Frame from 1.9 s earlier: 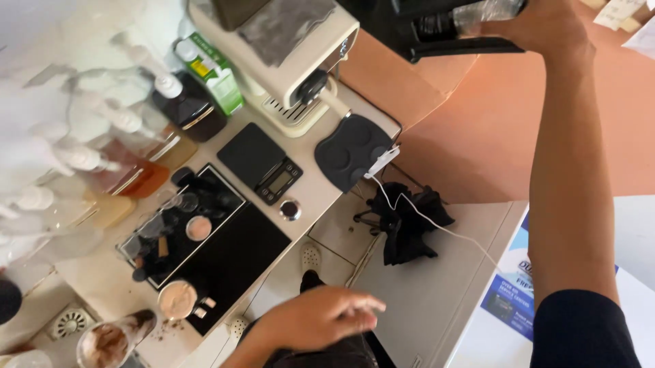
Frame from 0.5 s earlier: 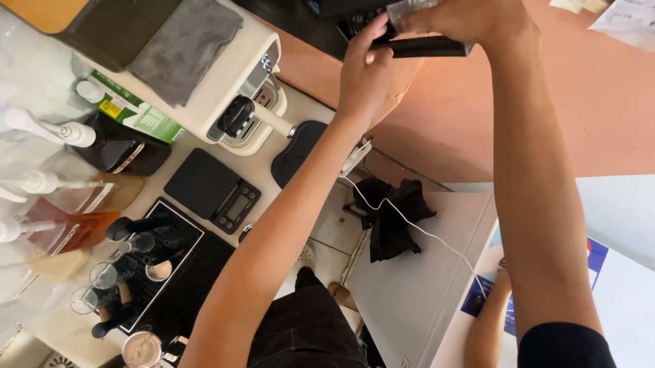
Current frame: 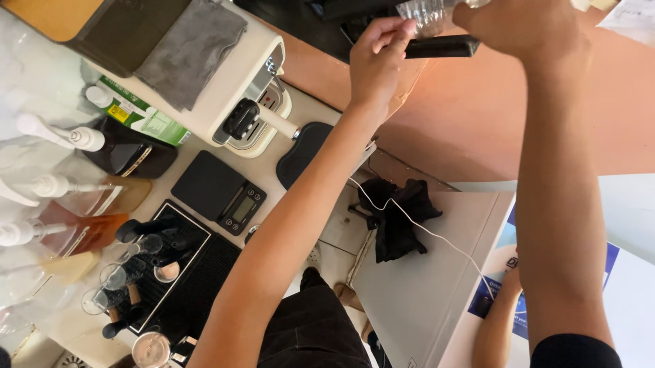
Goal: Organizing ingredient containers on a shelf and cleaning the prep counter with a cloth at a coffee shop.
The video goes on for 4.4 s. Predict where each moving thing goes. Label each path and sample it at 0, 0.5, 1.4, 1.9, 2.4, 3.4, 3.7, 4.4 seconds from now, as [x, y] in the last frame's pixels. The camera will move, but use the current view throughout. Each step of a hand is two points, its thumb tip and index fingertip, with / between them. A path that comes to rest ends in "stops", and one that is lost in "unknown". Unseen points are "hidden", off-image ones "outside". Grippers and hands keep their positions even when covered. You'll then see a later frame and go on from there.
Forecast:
stack of clear dome lids: [430, 14] outside outside outside outside [420, 16] [429, 11] outside
left hand: [410, 25]/[408, 21] [373, 48]/[377, 51] [421, 40]/[405, 14] [440, 51]/[435, 9] [426, 54]/[421, 14] [409, 55]/[386, 12] [426, 5]/[387, 11] [411, 29]/[398, 6]
right hand: [457, 18]/[482, 4] [436, 21]/outside outside [443, 5]/outside outside unknown

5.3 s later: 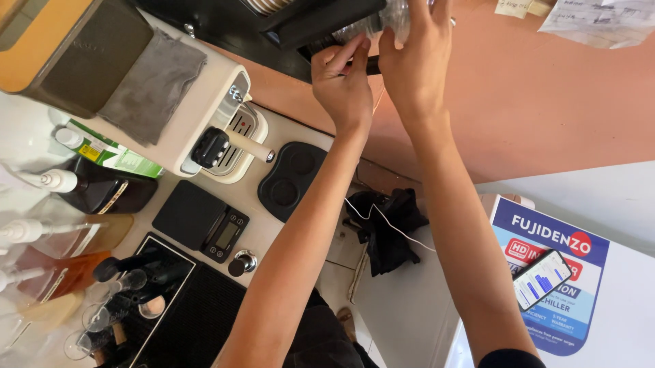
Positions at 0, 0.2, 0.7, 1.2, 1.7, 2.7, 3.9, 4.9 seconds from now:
clear plastic dome lid: hidden hidden hidden hidden [356, 41] [255, 188] outside outside
stack of clear dome lids: [397, 16] [400, 13] [400, 13] [406, 11] [416, 2] [317, 172] outside hidden
left hand: [364, 43]/[359, 33] [365, 43]/[361, 33] [367, 44]/[363, 37] [367, 39]/[372, 29] [367, 51]/[366, 48] [236, 216]/[229, 195] outside outside
right hand: [392, 34]/outside [398, 31]/[389, 5] [380, 29]/[389, 17] [381, 31]/[383, 18] [415, 30]/outside [323, 171]/[329, 156] outside outside

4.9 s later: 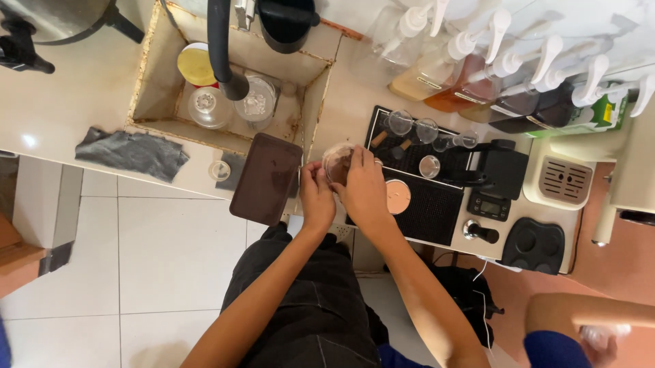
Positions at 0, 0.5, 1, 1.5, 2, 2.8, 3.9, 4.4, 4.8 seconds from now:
clear plastic dome lid: [340, 164] [339, 161] [341, 160] [352, 172] [348, 169] [424, 312] [335, 249] [330, 243] [327, 239]
plastic cup of iced chocolate drink: [340, 169] [340, 169] [340, 169] [340, 169] [347, 172] [417, 312] [332, 250] [326, 242] [323, 239]
left hand: [321, 170]/[322, 165] [325, 145]/[330, 147] [328, 143]/[331, 146] [331, 191]/[322, 175] [328, 304]/[326, 305] [368, 261]/[373, 266] [340, 258]/[351, 226] [330, 252]/[343, 225] [337, 223]/[340, 223]
right hand: [335, 188]/[359, 146] [335, 189]/[356, 146] [335, 190]/[356, 149] [348, 203]/[388, 162] [328, 183]/[364, 162] [387, 326]/[444, 303] [313, 249]/[352, 245] [347, 259]/[350, 248] [350, 247]/[351, 245]

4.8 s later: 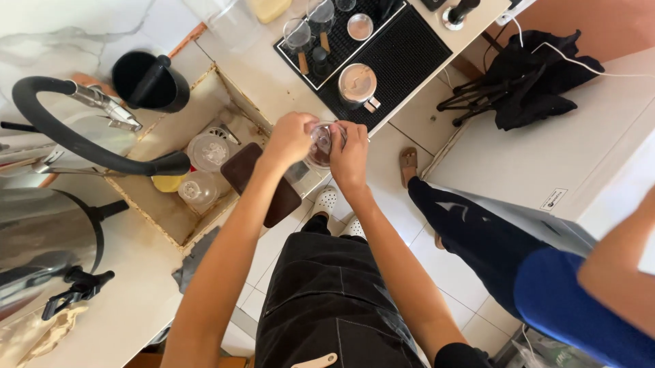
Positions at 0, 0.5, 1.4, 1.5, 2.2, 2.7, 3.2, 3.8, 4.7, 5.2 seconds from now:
left hand: [312, 125]/[317, 121] [310, 128]/[312, 125] [309, 153]/[313, 131] [311, 153]/[313, 131] [311, 165]/[315, 127] [307, 342]/[275, 311] outside outside outside outside
right hand: [334, 127]/[337, 124] [335, 130]/[338, 125] [335, 129]/[339, 126] [336, 128]/[340, 125] [398, 174]/[389, 176] [426, 334]/[438, 303] outside outside outside outside

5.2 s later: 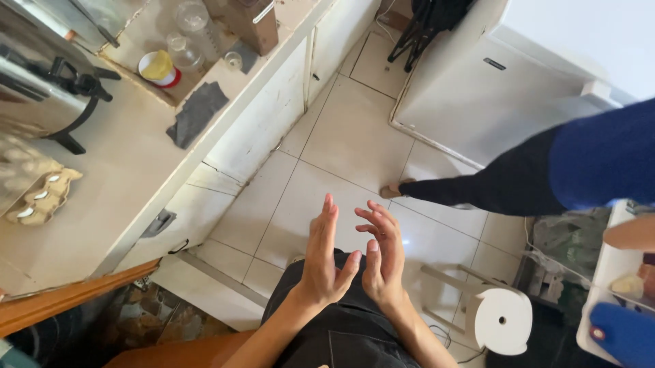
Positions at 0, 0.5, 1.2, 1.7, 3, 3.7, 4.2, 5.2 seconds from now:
cocoa powder container with brown lid: [251, 20] [251, 20] outside outside outside outside outside outside
gray cleaning cloth: [196, 113] [196, 113] [196, 113] [196, 113] [209, 88] [192, 24] outside outside
left hand: [358, 250]/[330, 205] [311, 161]/[276, 124] [314, 78]/[312, 90] outside [186, 67]/[175, 62] outside outside outside
right hand: [372, 241]/[373, 211] [314, 155]/[329, 116] outside outside outside outside outside outside

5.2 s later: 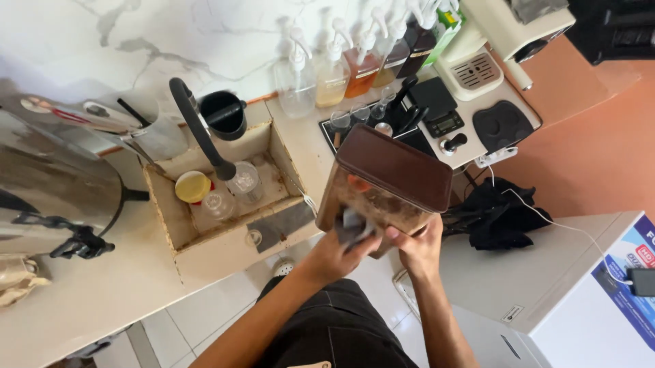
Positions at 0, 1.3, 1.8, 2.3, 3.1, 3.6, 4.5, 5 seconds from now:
gray cleaning cloth: [353, 227] [273, 145] hidden hidden hidden hidden hidden hidden
left hand: [373, 241]/[377, 232] [233, 110]/[252, 121] unknown

